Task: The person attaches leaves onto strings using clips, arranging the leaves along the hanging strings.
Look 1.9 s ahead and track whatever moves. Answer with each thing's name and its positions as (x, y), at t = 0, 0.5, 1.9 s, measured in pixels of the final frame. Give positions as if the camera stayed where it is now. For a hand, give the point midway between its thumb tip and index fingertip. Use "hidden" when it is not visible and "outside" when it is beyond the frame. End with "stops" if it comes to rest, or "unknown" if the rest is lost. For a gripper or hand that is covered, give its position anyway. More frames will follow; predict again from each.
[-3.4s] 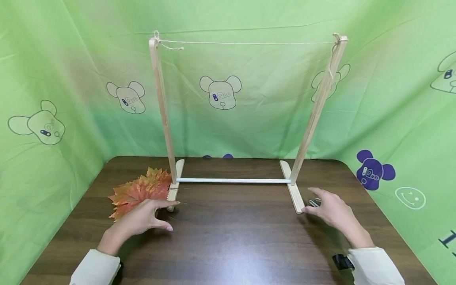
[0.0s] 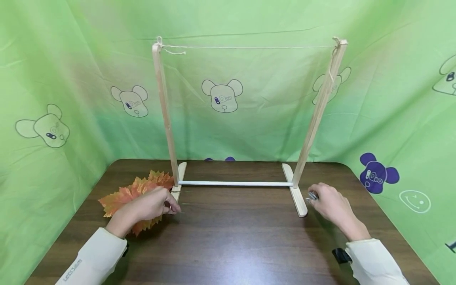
orange maple leaf: (130, 202) (131, 203) (168, 194)
gray clothespin: (313, 196) (307, 191) (277, 149)
left hand: (187, 213) (193, 206) (214, 154)
right hand: (321, 197) (315, 192) (286, 150)

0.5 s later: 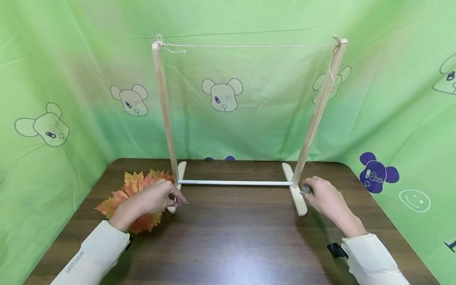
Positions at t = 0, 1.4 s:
orange maple leaf: (131, 202) (168, 193)
gray clothespin: (307, 190) (277, 148)
left hand: (193, 205) (214, 154)
right hand: (315, 191) (286, 149)

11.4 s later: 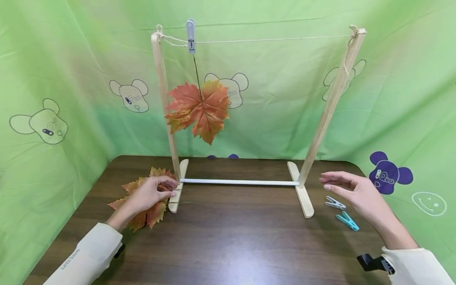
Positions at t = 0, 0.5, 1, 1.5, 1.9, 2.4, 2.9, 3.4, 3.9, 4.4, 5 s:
gray clothespin: (336, 203) (336, 203) (336, 203) (336, 203) (334, 202) (333, 201) (333, 201) (333, 200) (332, 200) (332, 198) (330, 193)
left hand: (189, 190) (191, 197) (191, 198) (192, 199) (193, 199) (193, 200) (192, 200) (190, 201) (193, 200) (193, 200) (193, 196)
right hand: (334, 181) (335, 185) (337, 189) (341, 194) (341, 196) (340, 198) (341, 200) (341, 201) (341, 201) (342, 199) (341, 193)

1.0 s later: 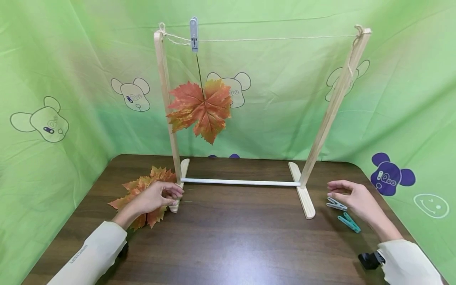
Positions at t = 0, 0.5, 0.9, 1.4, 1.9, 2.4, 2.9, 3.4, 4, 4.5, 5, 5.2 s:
orange maple leaf: (145, 204) (145, 204) (145, 204) (146, 204) (146, 203) (147, 203) (147, 204) (146, 208) (146, 209) (152, 209) (158, 209) (163, 209)
gray clothespin: (337, 204) (337, 204) (336, 204) (335, 202) (335, 202) (334, 201) (334, 201) (334, 199) (332, 194) (329, 187) (318, 180) (313, 176)
left hand: (192, 198) (193, 199) (194, 199) (194, 200) (193, 200) (191, 201) (194, 200) (194, 200) (194, 195) (202, 191) (207, 185) (208, 182)
right hand: (339, 190) (343, 195) (343, 197) (342, 199) (342, 201) (343, 202) (342, 202) (344, 200) (343, 194) (339, 188) (328, 180) (324, 177)

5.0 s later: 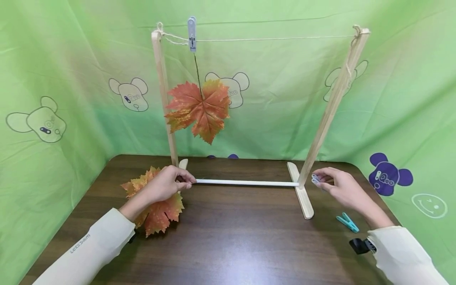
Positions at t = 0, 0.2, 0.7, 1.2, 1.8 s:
orange maple leaf: (156, 210) (161, 209) (170, 209) (182, 204) (206, 186)
gray clothespin: (316, 180) (312, 176) (307, 166) (296, 152) (292, 133)
left hand: (205, 185) (207, 182) (212, 178) (222, 169) (240, 147)
right hand: (326, 180) (323, 177) (316, 166) (307, 153) (303, 130)

